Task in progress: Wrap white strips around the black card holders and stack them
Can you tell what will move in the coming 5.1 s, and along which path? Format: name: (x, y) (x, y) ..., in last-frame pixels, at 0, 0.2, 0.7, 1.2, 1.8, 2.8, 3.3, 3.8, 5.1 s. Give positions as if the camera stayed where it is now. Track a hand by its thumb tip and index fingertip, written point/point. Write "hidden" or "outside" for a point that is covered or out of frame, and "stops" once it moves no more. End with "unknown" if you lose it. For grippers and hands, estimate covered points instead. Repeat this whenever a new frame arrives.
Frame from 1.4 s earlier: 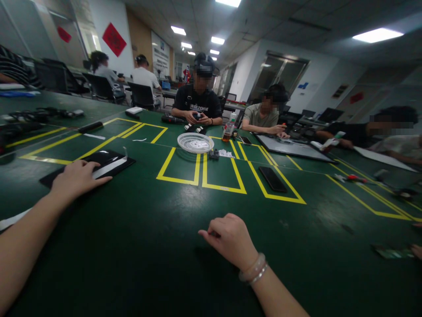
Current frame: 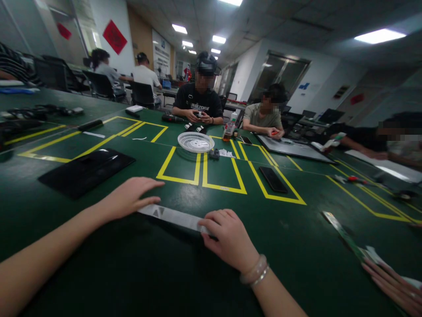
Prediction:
black glossy rectangular holder: (87, 171) (87, 171) (115, 171) (183, 220) (184, 216) (168, 204) (102, 170) (59, 171) (59, 172)
white flat ribbon strip: (175, 217) (181, 213) (199, 198) (213, 190) (174, 220) (153, 210) (88, 182) (58, 182) (170, 217)
left hand: (158, 199)/(162, 185) (122, 173)/(108, 163) (128, 177)/(118, 164) (171, 251)/(187, 216) (165, 225)/(180, 213) (163, 228)/(177, 198) (120, 176)/(109, 162) (92, 177)/(79, 181) (160, 216)/(171, 201)
right hand: (205, 233)/(198, 226) (207, 232)/(202, 226) (214, 217)/(213, 213) (222, 208)/(221, 201) (203, 232)/(193, 223) (200, 235)/(202, 237) (202, 234)/(211, 242) (203, 234)/(209, 241) (201, 234)/(196, 222)

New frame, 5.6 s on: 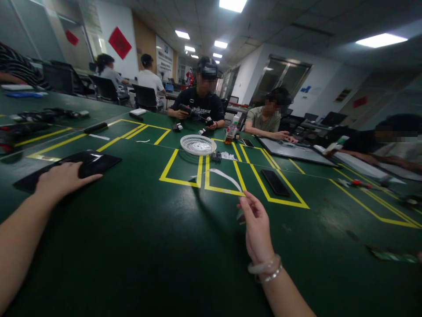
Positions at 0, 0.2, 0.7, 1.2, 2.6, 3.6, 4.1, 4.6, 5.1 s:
black glossy rectangular holder: (69, 173) (69, 172) (138, 177) (184, 218) (179, 213) (103, 188) (61, 175) stops
white flat ribbon strip: (228, 178) (242, 210) (234, 182) (207, 175) (166, 219) (130, 193) (111, 180) (177, 220) (189, 205)
left hand: (97, 172)/(85, 171) (96, 174)/(83, 176) (143, 193)/(143, 172) (174, 248)/(188, 214) (176, 238)/(189, 207) unknown
right hand: (242, 198)/(243, 192) (247, 196)/(247, 193) (241, 197)/(239, 191) (228, 205)/(223, 194) (208, 227)/(200, 210) (208, 228)/(199, 217) (208, 229)/(199, 217) (204, 234)/(190, 222) (215, 221)/(205, 209)

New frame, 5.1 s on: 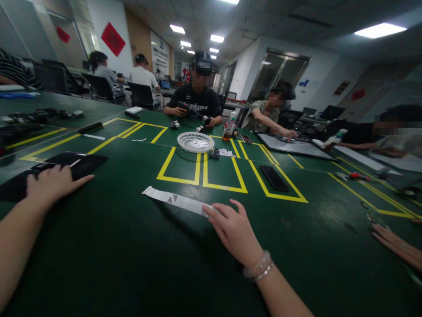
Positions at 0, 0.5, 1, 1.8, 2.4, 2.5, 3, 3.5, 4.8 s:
black glossy rectangular holder: (52, 176) (87, 174) (175, 212) (183, 216) (183, 216) (182, 216) (170, 201) (96, 168) (45, 176)
white flat ribbon strip: (187, 203) (197, 196) (215, 183) (170, 216) (168, 223) (168, 224) (158, 208) (89, 178) (59, 178)
left hand: (98, 172)/(77, 172) (107, 177)/(96, 165) (168, 238)/(182, 208) (164, 220)/(178, 212) (170, 245)/(186, 214) (171, 252)/(188, 211) (166, 226)/(177, 197) (116, 174)/(108, 162) (80, 169)/(64, 166)
right hand: (214, 219)/(203, 207) (220, 212)/(210, 201) (231, 207)/(226, 194) (203, 230)/(199, 220) (198, 240)/(192, 230) (197, 240)/(192, 230) (204, 229)/(198, 223) (205, 229)/(199, 225) unknown

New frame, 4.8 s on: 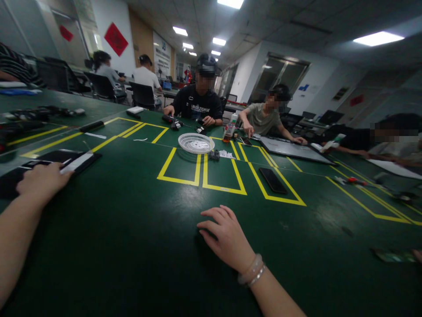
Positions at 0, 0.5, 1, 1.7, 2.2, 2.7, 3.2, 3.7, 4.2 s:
black glossy rectangular holder: (46, 173) (46, 173) (46, 173) (45, 172) (111, 187) (174, 202) (184, 212) stops
white flat ribbon strip: (59, 176) (83, 179) (164, 227) (165, 222) (167, 220) (236, 175) (185, 198) (171, 219) (170, 219)
left hand: (81, 168)/(65, 164) (98, 163)/(90, 158) (167, 217)/(174, 213) (101, 170)/(81, 163) unknown

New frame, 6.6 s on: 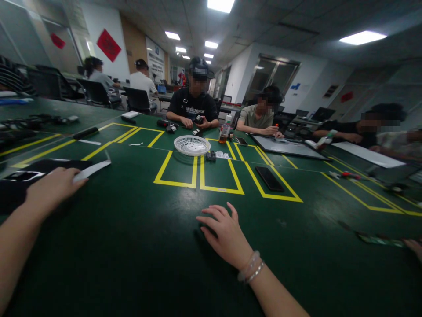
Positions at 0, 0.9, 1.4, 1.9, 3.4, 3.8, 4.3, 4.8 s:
black glossy rectangular holder: (36, 184) (36, 184) (47, 181) (55, 179) (181, 219) stops
white flat ribbon strip: (63, 186) (179, 207) (185, 203) (192, 191) (170, 216) (171, 224) stops
left hand: (90, 181)/(86, 190) (135, 185)/(135, 172) unknown
right hand: (205, 228)/(197, 220) (204, 225)/(201, 217) (210, 216)/(207, 213) (216, 207)/(215, 203) (204, 227)/(197, 222) (202, 233)/(192, 229) (195, 241)/(191, 231) (203, 226)/(198, 215)

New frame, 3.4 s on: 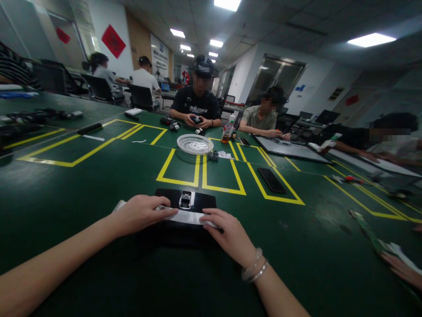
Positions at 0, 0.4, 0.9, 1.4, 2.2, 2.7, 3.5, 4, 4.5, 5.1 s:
black glossy rectangular holder: (183, 217) (183, 217) (183, 217) (184, 217) (96, 169) (66, 174) (67, 174) (67, 174) (64, 174) (151, 180)
white flat ribbon strip: (173, 214) (173, 222) (170, 223) (170, 222) (83, 184) (62, 183) (162, 205) (191, 191) (214, 174) (227, 174)
left hand: (161, 214)/(177, 209) (161, 223)/(172, 220) (171, 247)/(188, 210) (172, 245)/(189, 212) (115, 177)/(105, 161) (92, 177)/(81, 173) (159, 210)/(166, 201) (131, 183)/(123, 163) (95, 177)/(79, 167) (148, 198)/(150, 174)
right hand: (206, 226)/(199, 221) (203, 233)/(194, 228) (197, 240)/(193, 230) (205, 225)/(200, 214) (206, 227)/(200, 217) (206, 226)/(200, 218) (200, 235)/(197, 226) (217, 210)/(216, 203) (234, 196)/(233, 192) (241, 194)/(241, 190)

